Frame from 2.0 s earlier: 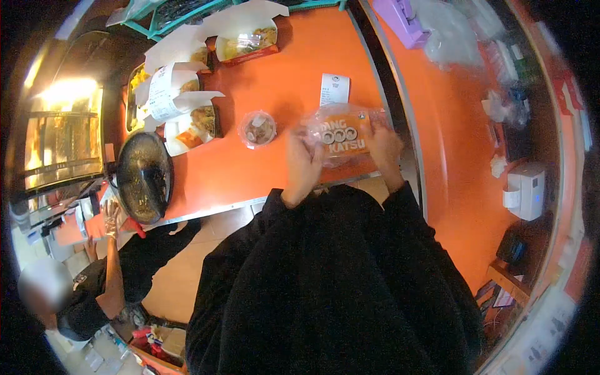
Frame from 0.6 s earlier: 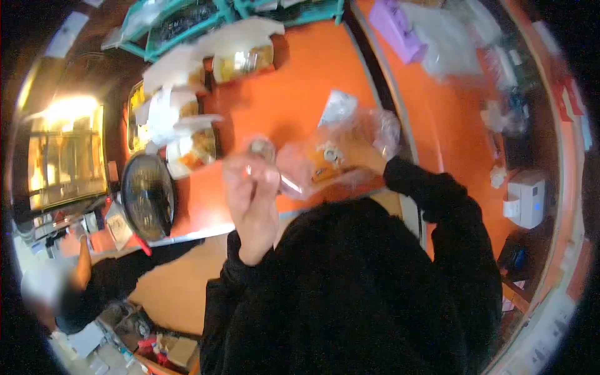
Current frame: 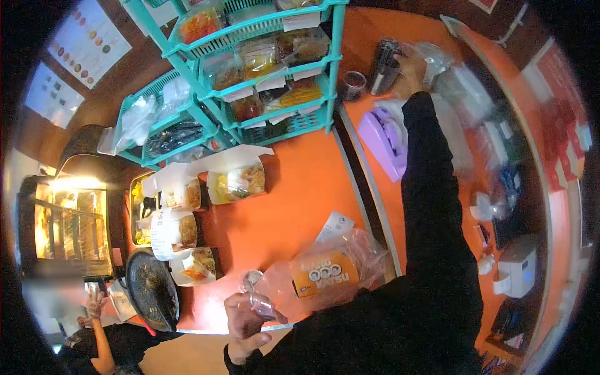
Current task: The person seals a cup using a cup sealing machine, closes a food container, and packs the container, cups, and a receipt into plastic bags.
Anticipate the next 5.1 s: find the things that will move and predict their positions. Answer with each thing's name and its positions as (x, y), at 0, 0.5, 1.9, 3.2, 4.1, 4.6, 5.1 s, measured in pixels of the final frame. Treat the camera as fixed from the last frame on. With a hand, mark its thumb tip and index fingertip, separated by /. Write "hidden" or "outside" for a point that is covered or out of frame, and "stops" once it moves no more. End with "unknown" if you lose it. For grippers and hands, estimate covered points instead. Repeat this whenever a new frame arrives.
orange Mang Katsu food box: (324, 273) (324, 273) (315, 300) (317, 264) stops
large clear plastic bag: (323, 272) (336, 278) (312, 303) (307, 260) (325, 283) (345, 303) (326, 262)
left hand: (272, 339)/(244, 292) (289, 346)/(261, 299) (265, 365)/(235, 312) (317, 274)/(307, 259) (325, 281)/(324, 267) (329, 302)/(334, 294) (316, 249)/(333, 250)
right hand: (397, 53)/(398, 49) (410, 42)/(413, 36) (353, 277)/(350, 271) (311, 278)/(318, 259) (321, 257)/(317, 242) (334, 280)/(332, 258) (355, 256)/(360, 246)

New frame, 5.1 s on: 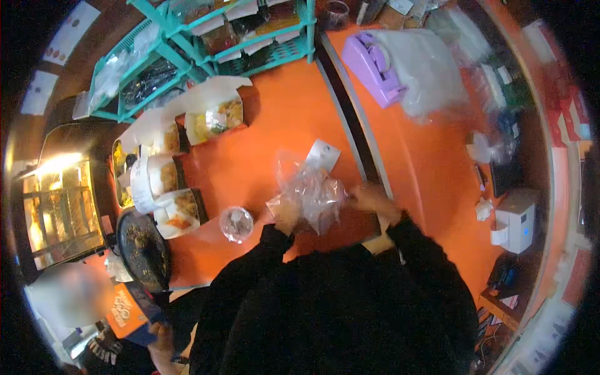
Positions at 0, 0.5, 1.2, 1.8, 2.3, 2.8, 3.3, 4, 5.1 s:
large clear plastic bag: (311, 192) (311, 198) (303, 201) (311, 202) (313, 200) (290, 193) (278, 193) (286, 201) (275, 197)
left hand: (299, 177)/(318, 179) (229, 234)/(237, 227) (304, 200)/(305, 196) (307, 207)/(304, 195) (298, 207)/(300, 196) (290, 200)/(292, 194) (269, 198)/(273, 192) (268, 197)/(273, 188) (276, 193)/(280, 185)
right hand: (343, 186)/(348, 175) (328, 6)/(334, 6) outside (314, 173)/(319, 168) (317, 184)/(313, 182) (310, 201)/(314, 194) (293, 212)/(295, 210) (311, 195)/(309, 189) (296, 202)/(313, 196)

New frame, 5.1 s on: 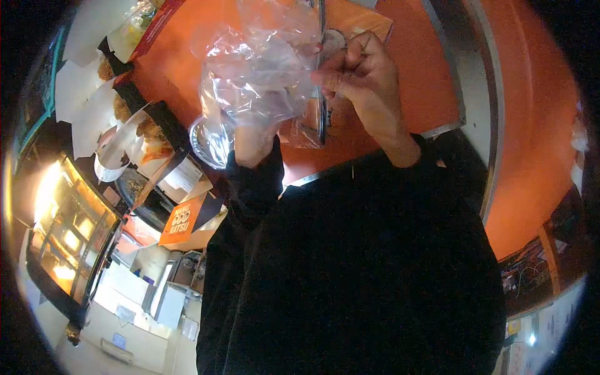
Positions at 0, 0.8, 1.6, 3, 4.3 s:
large clear plastic bag: (264, 75) (278, 74) (292, 66) (325, 95) (309, 115)
white paper receipt: hidden hidden outside (403, 24) (368, 64)
left hand: (268, 66)/(275, 48) (283, 71)/(286, 51) (218, 82)/(216, 53) (273, 9)/outside (287, 16)/outside
right hand: (312, 75)/(350, 56) (326, 63)/(336, 41) outside unknown

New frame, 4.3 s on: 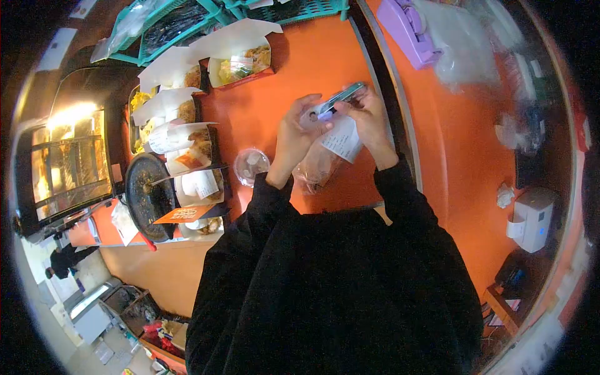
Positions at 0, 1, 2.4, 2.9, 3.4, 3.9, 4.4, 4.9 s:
orange Mang Katsu food box: (321, 161) (312, 142) (335, 125) stops
large clear plastic bag: (319, 155) (306, 142) (336, 121) stops
white paper receipt: (341, 137) (328, 121) hidden hidden hidden (371, 111) stops
sealed iced drink cup: (251, 166) (274, 148) (280, 119) stops
small clear plastic cup bag: hidden hidden outside outside (173, 110) (228, 177) (275, 191) (258, 186)
small metal stapler: (341, 97) (460, 140) stops
left hand: (326, 120)/(318, 102) (278, 153)/(267, 129) (228, 88)/(209, 71) (118, 9)/outside (174, 105)/(166, 71) (228, 180)/(215, 175) (265, 189)/(263, 191) (259, 188)/(248, 186)
right hand: (334, 105)/(343, 90) (312, 157)/(297, 151) outside unknown

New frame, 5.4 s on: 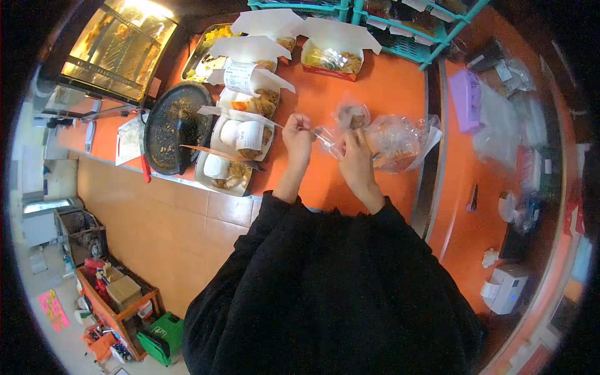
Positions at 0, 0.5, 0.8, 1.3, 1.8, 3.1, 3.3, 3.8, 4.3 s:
small clear plastic cup bag: (328, 139) (339, 147) (336, 138) (350, 135) (344, 130) (343, 180) (348, 173) (349, 174) (350, 194)
left hand: (320, 129)/(309, 126) (338, 153)/(334, 153) (320, 127)/(317, 126) (327, 137)/(319, 144) (321, 139)/(315, 135) (332, 151)/(328, 150) (324, 156)/(316, 155) (334, 159)/(328, 160) (307, 151)/(331, 160)
right hand: (341, 148)/(344, 139) (348, 142)/(353, 137) (349, 147)/(351, 145) (377, 129)/(383, 129) (368, 133)/(373, 132) (357, 148)/(352, 124) (361, 148)/(358, 128) (360, 149)/(359, 150) (381, 163)/(373, 160)

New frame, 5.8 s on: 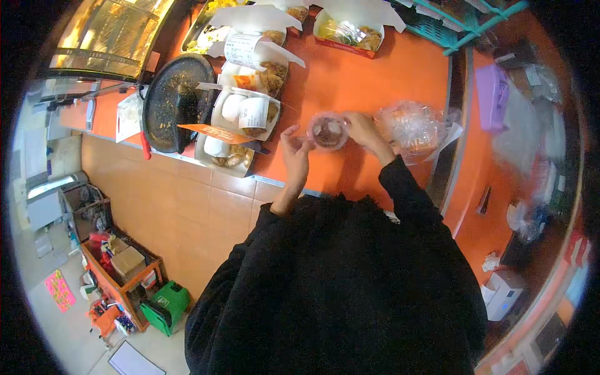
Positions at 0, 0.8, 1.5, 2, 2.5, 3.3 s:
sealed iced drink cup: (328, 131) (335, 128) (337, 126) (337, 127) (343, 122) (361, 147)
small clear plastic cup bag: (323, 133) (334, 131) (339, 128) (338, 127) (347, 122) (358, 139)
left hand: (310, 140)/(298, 127) (321, 142)/(309, 122) (330, 133)/(325, 119) (332, 134)/(328, 119) (325, 133)/(319, 109) (333, 120)/(334, 96)
right hand: (343, 123)/(342, 115) (355, 117)/(358, 113) (362, 123)/(362, 116) (359, 122)/(361, 118) (375, 104)/(366, 112) (399, 103)/(393, 112)

